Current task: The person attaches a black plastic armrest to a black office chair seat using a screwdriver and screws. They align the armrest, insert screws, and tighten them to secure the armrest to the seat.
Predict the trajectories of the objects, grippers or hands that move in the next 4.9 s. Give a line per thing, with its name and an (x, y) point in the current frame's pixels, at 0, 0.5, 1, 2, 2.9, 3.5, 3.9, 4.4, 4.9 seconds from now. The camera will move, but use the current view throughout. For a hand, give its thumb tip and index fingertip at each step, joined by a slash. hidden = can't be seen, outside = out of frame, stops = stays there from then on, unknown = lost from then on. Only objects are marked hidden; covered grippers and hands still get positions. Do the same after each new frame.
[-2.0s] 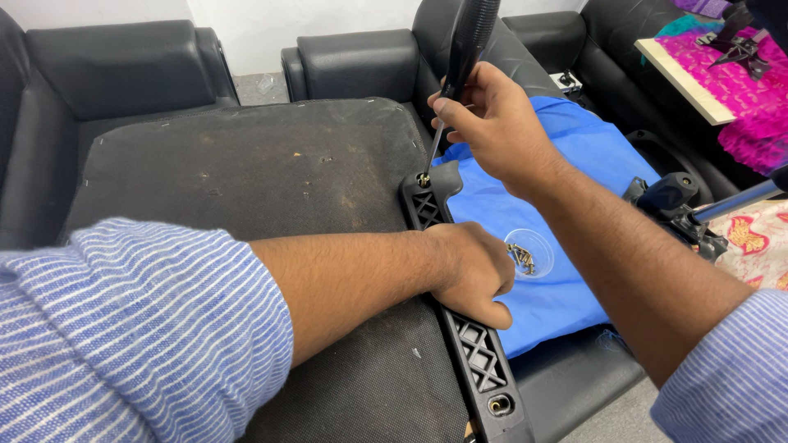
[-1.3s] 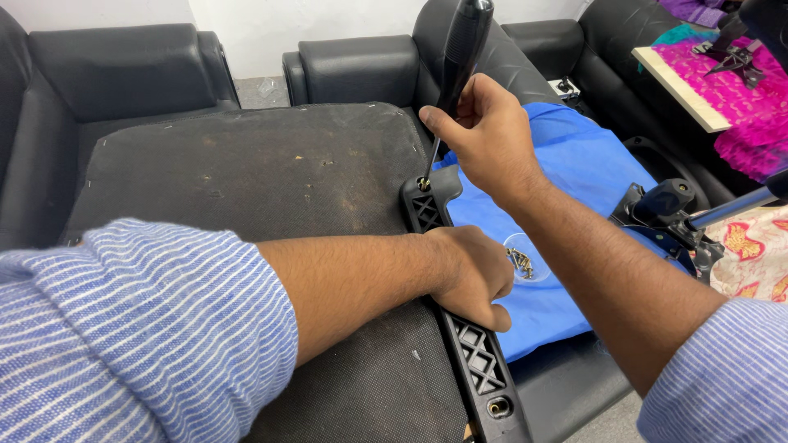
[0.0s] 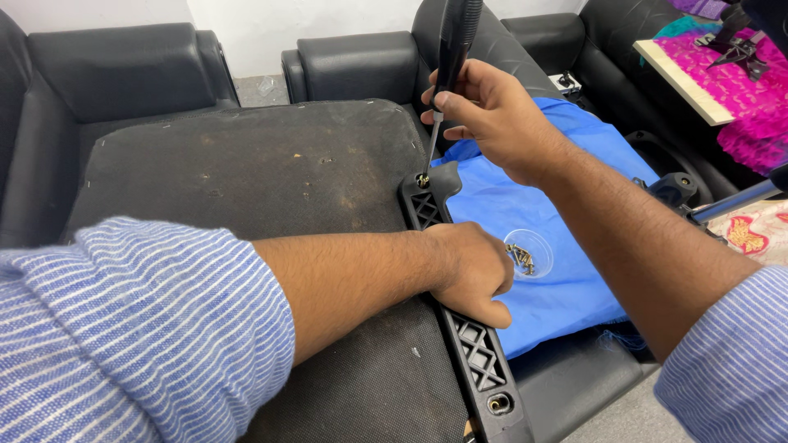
black-handled screwdriver: (449, 74) (453, 76) (448, 79) (455, 75) (444, 76) (447, 76) (465, 81) (463, 82) (472, 81)
right hand: (440, 100)/(433, 85) (433, 99)/(428, 84) (421, 115)/(431, 102) (428, 109)/(436, 93) (418, 113)/(426, 99) (417, 112)/(432, 105) (428, 106)/(444, 106) (433, 103)/(428, 112) (432, 94)/(444, 107)

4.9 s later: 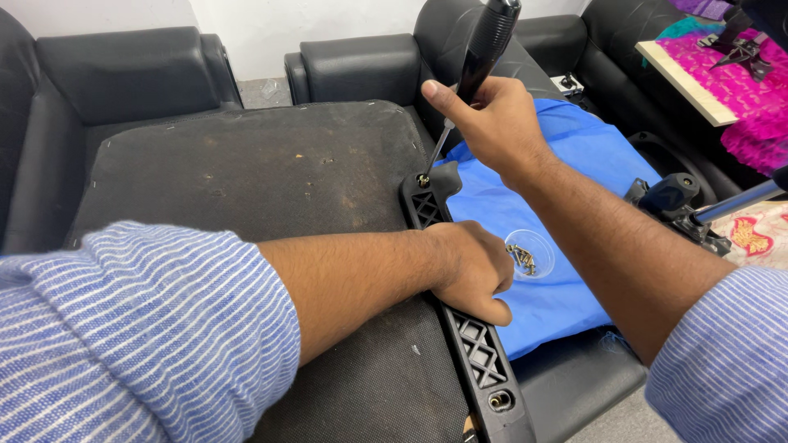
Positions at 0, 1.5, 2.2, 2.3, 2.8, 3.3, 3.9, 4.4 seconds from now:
black-handled screwdriver: (470, 81) (451, 78) (473, 88) (470, 88) (457, 74) (445, 80) (453, 74) (454, 71)
right hand: (431, 94)/(443, 107) (423, 112)/(447, 125) (444, 107)/(431, 114) (435, 106)/(431, 119) (441, 93)/(427, 105) (419, 118)/(424, 107) (426, 104)/(431, 107) (434, 94)/(421, 107)

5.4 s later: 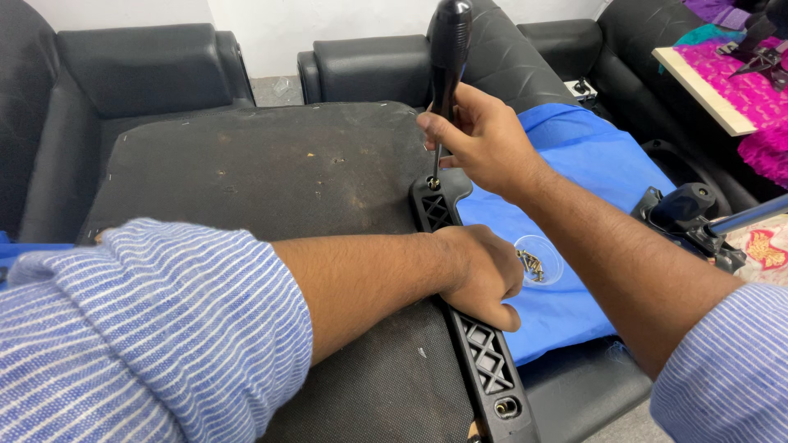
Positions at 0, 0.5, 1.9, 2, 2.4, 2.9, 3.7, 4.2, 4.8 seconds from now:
black-handled screwdriver: (445, 84) (496, 96) (497, 236) (494, 238) (503, 225) (504, 219) (490, 205) stops
black plastic armrest: (468, 306) (464, 303) (474, 293) (476, 291) (483, 282) (489, 272) (476, 266) stops
brass screw: (435, 183) (431, 181) (449, 172) stops
left hand: (512, 325)/(470, 305) (506, 320)/(474, 301) (489, 240)/(497, 226) (481, 224)/(485, 208) (534, 342)/(463, 263) (545, 362)/(467, 258) (530, 360)/(454, 254) (549, 431)/(464, 308) (532, 442)/(473, 312)
right hand: (421, 118)/(424, 118) (459, 88)/(451, 121) (472, 248)/(443, 273) (472, 249)/(444, 274) (474, 235)/(450, 260) (479, 218)/(457, 243) (467, 207)/(449, 233) (463, 204)/(440, 226) (466, 206)/(447, 225)

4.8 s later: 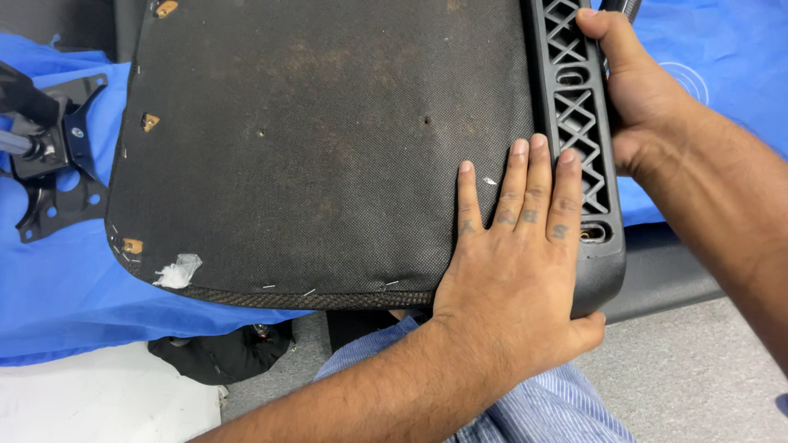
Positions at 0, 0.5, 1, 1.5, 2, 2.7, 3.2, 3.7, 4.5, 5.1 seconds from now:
black-handled screwdriver: (619, 10) (619, 6) (618, 19) (623, 23) (629, 28) (519, 26) (427, 24) outside outside outside
black plastic armrest: (575, 101) (562, 97) (559, 116) (560, 119) (559, 124) (538, 116) (554, 111) (552, 111) (510, 133) (515, 135)
left hand: (593, 318)/(558, 157) (690, 252)/(659, 224) (571, 89)/(564, 66) (659, 13)/outside outside unknown
right hand: (581, 14)/(542, 49) (569, 16)/(539, 56) (575, 29)/(532, 66) (573, 22)/(524, 77) (571, 33)/(544, 59) (549, 38)/(548, 32) (561, 45)/(549, 47) (549, 39)/(567, 35) (536, 58)/(536, 7) (539, 55)/(531, 0)

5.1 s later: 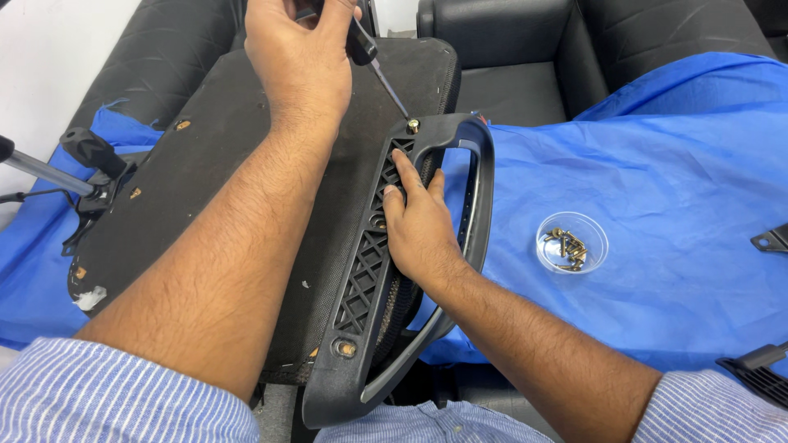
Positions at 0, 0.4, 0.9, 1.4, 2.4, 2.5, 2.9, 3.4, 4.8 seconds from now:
black-handled screwdriver: (356, 39) (357, 39) (358, 31) (359, 30) (363, 28) (367, 26) (366, 27) (369, 27) (355, 30)

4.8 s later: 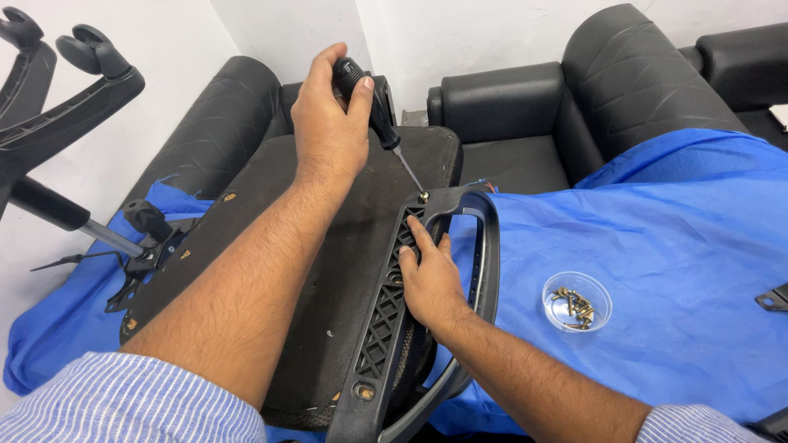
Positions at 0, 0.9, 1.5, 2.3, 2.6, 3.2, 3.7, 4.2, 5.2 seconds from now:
black-handled screwdriver: (379, 123) (382, 123) (390, 123) (395, 121) (392, 123) stops
left hand: (365, 78)/(339, 46) (367, 82)/(349, 53) (384, 81)/(359, 38) (387, 80)/(367, 34) (397, 81)/(368, 49) (379, 87)/(356, 45) (380, 89)/(350, 62) (388, 87)/(356, 60) (389, 81)/(362, 50)

